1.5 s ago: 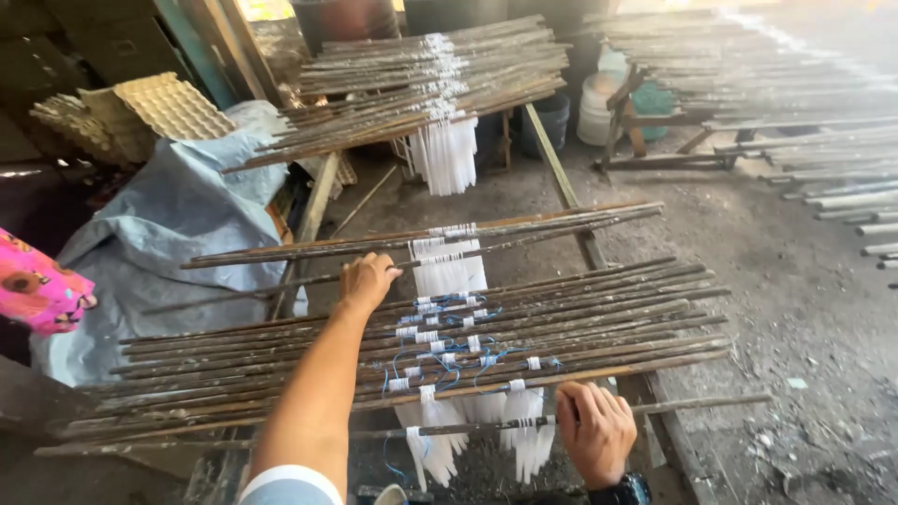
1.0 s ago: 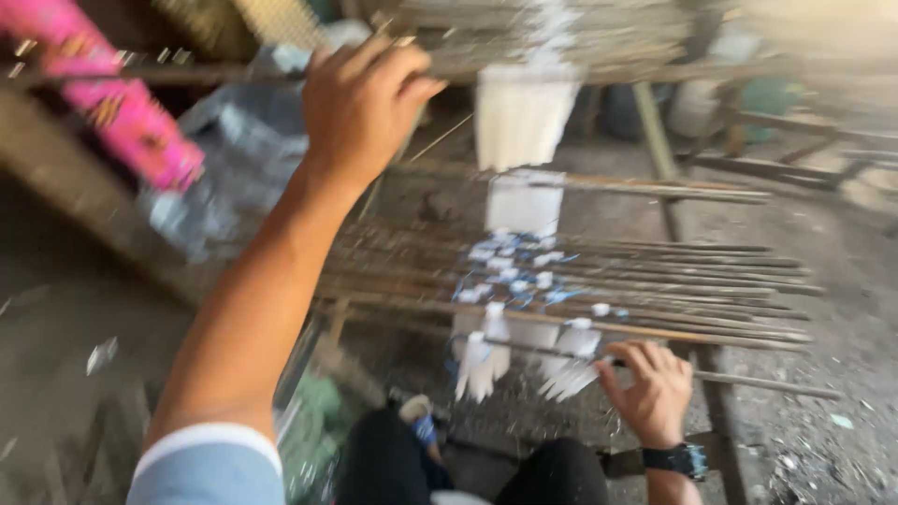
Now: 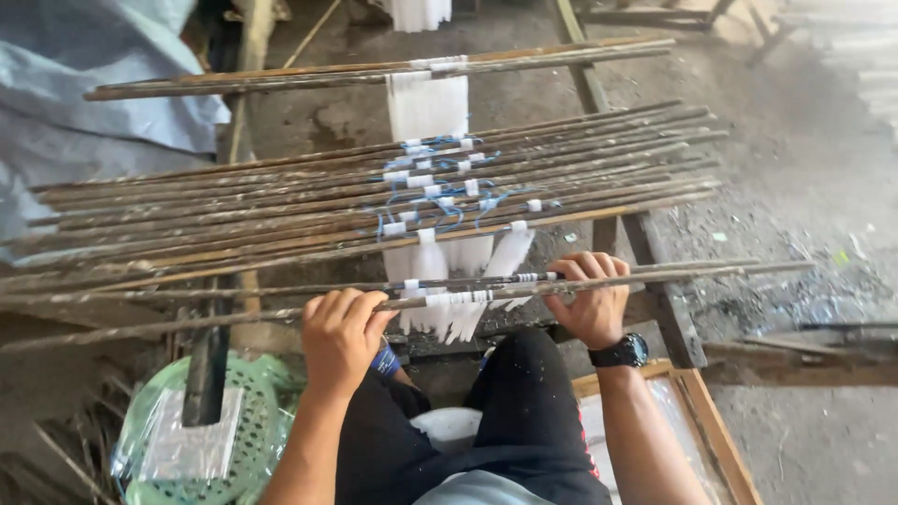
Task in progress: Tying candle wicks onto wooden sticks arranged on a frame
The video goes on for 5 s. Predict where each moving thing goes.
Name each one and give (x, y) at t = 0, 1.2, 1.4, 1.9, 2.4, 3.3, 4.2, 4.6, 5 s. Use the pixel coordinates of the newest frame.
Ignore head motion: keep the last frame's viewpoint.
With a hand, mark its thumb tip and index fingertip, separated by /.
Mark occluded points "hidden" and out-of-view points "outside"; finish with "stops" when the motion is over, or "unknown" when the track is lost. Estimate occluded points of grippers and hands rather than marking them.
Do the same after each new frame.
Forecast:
wooden stick with white candles: (414, 302) (431, 297) (429, 297) (430, 298) (432, 297) (434, 301) stops
left hand: (397, 312)/(383, 300) (402, 302)/(387, 296) (405, 307)/(386, 298) (409, 309)/(393, 296) (413, 309)/(395, 293) stops
right hand: (539, 289)/(552, 273) (561, 309)/(570, 291) (535, 278)/(536, 256) (527, 296)/(542, 273) (525, 261)/(510, 253) (513, 298)/(526, 296) (509, 256)/(517, 247) (498, 259)/(484, 256) (530, 282)/(521, 270)

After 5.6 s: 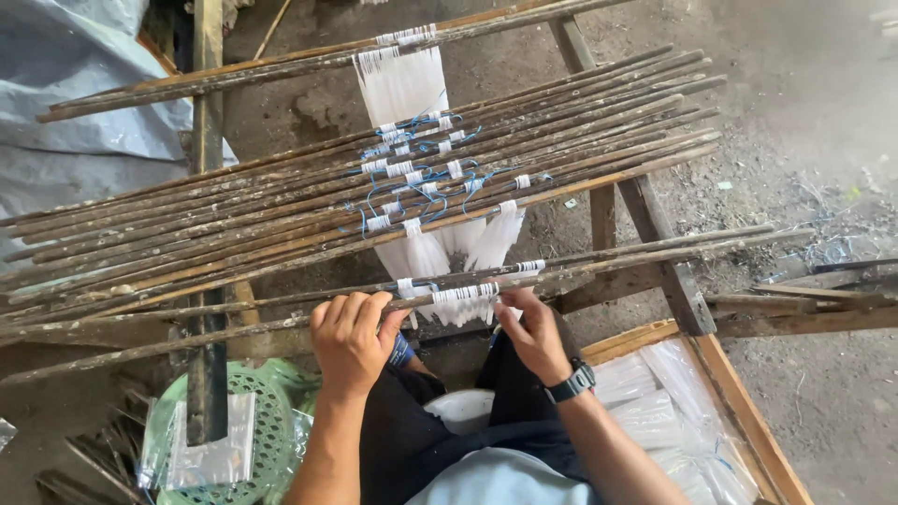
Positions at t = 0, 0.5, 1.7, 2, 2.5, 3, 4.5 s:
wooden stick with white candles: (425, 299) (397, 294) (405, 300) (400, 302) (403, 299) stops
small bunch of white candles: hidden hidden (491, 321) (479, 302) (476, 329) (471, 336) (489, 318)
left hand: (409, 310)/(386, 299) (381, 310)/(363, 295) (384, 313)/(365, 301) (382, 314)/(364, 301) (383, 312)/(364, 301) (383, 312)/(363, 300) (389, 313)/(372, 299)
right hand: (499, 307)/(497, 301) (487, 287)/(487, 286) (462, 307)/(472, 305) (473, 306)/(489, 312) (477, 314)/(469, 308) (483, 319)/(464, 304) (506, 289)/(508, 294)

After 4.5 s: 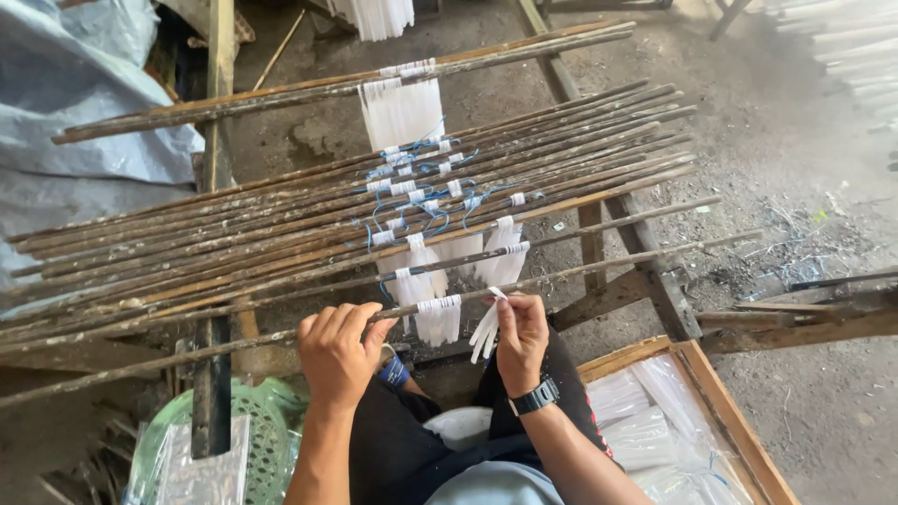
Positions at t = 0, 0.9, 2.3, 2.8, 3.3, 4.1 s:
small bunch of white candles: (488, 327) (808, 352) (782, 284) (795, 280) (814, 300) (582, 292)
left hand: (395, 320)/(377, 308) (383, 315)/(372, 306) (371, 291)/(371, 279) (375, 291)/(372, 278) (375, 289)/(371, 278) (379, 275)/(375, 261)
right hand: (504, 298)/(505, 304) outside (831, 192)/(835, 200) (841, 190)/(850, 198) (890, 184)/(883, 197) (579, 252)/(572, 242)

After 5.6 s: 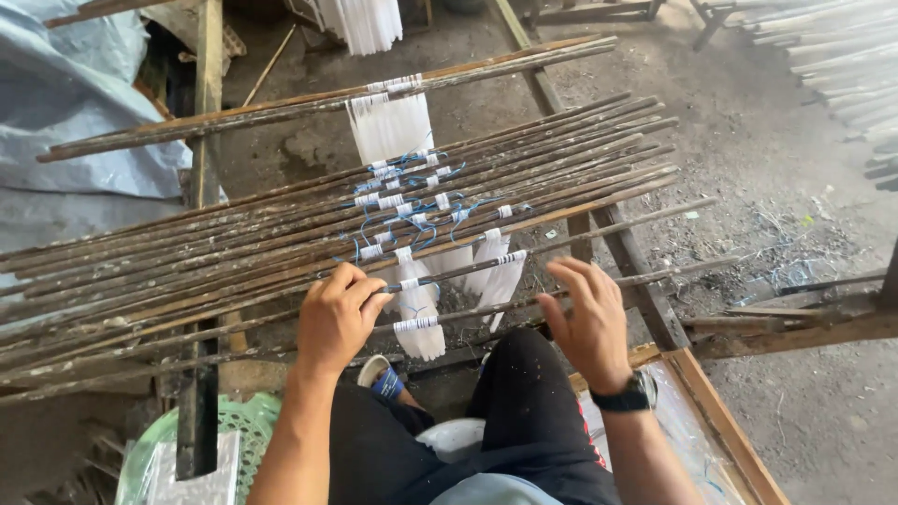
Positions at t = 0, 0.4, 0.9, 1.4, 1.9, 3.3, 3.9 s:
small bunch of white candles: hidden hidden hidden hidden (438, 347) (452, 330) (481, 331)
left hand: (390, 295)/(381, 288) (376, 291)/(370, 291) (367, 315)/(365, 322) (369, 319)/(369, 326) stops
right hand: (536, 296)/(550, 266) (505, 362)/(494, 350) (457, 318)/(445, 304) (452, 340)/(451, 325) (443, 333)/(449, 337) (439, 334)/(475, 351) (474, 340)/(476, 332)

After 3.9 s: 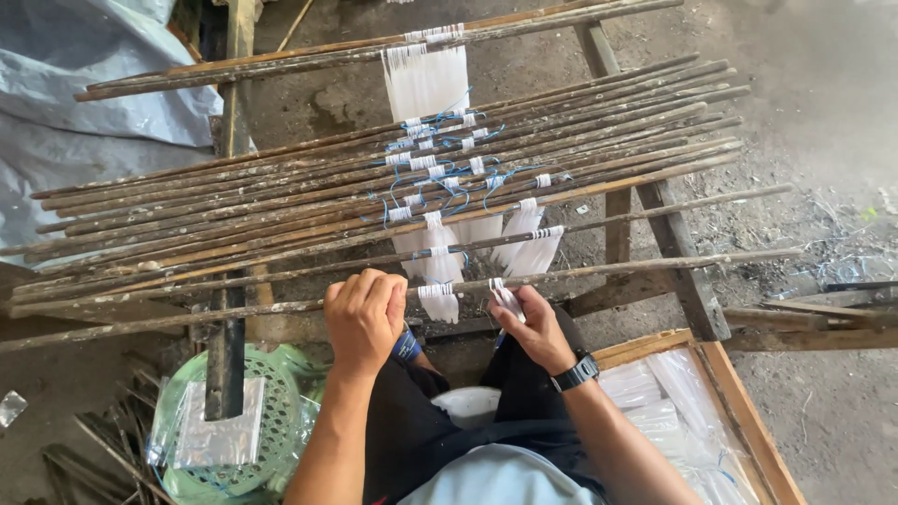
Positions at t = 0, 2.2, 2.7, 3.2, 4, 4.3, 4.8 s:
small bunch of white candles: (508, 302) (574, 286) stops
piece of blue string: hidden (157, 468) (92, 473) (98, 453) (376, 376) (448, 356) (484, 370)
left hand: (401, 284)/(398, 291) (171, 482)/(160, 490) (92, 483)/(96, 481) (109, 478)/(129, 479) (447, 414)/(443, 416) (446, 407)/(448, 407) (444, 406)/(449, 415)

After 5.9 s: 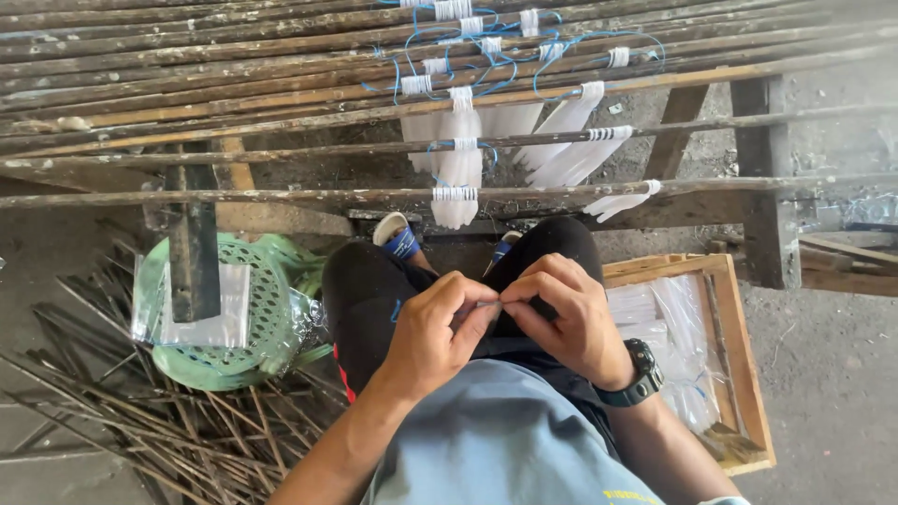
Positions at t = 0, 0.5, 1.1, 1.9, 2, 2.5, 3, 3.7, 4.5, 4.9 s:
wooden stick with white candles: (424, 194) (424, 194) (424, 194) (405, 185) (404, 184) (410, 186) (409, 178) (433, 186) stops
piece of blue string: (500, 302) (501, 296) (499, 296) (398, 198) (398, 199) (397, 203) (417, 200) (445, 195) (454, 196) hidden
left hand: (497, 306)/(495, 299) (487, 296)/(490, 295) (477, 293)/(479, 293) (370, 190)/(366, 195) (363, 188)/(365, 193) (356, 185)/(355, 188) (357, 184)/(356, 189) (409, 192)/(421, 191) (426, 193)/(429, 193) (447, 196)/(435, 201)
right hand: (503, 303)/(505, 298) (517, 292)/(517, 294) (520, 287)/(519, 295) (433, 197)/(432, 191) (422, 199)/(436, 190) (436, 191)/(449, 194) (449, 190)/(452, 185) (464, 180)/(482, 188) stops

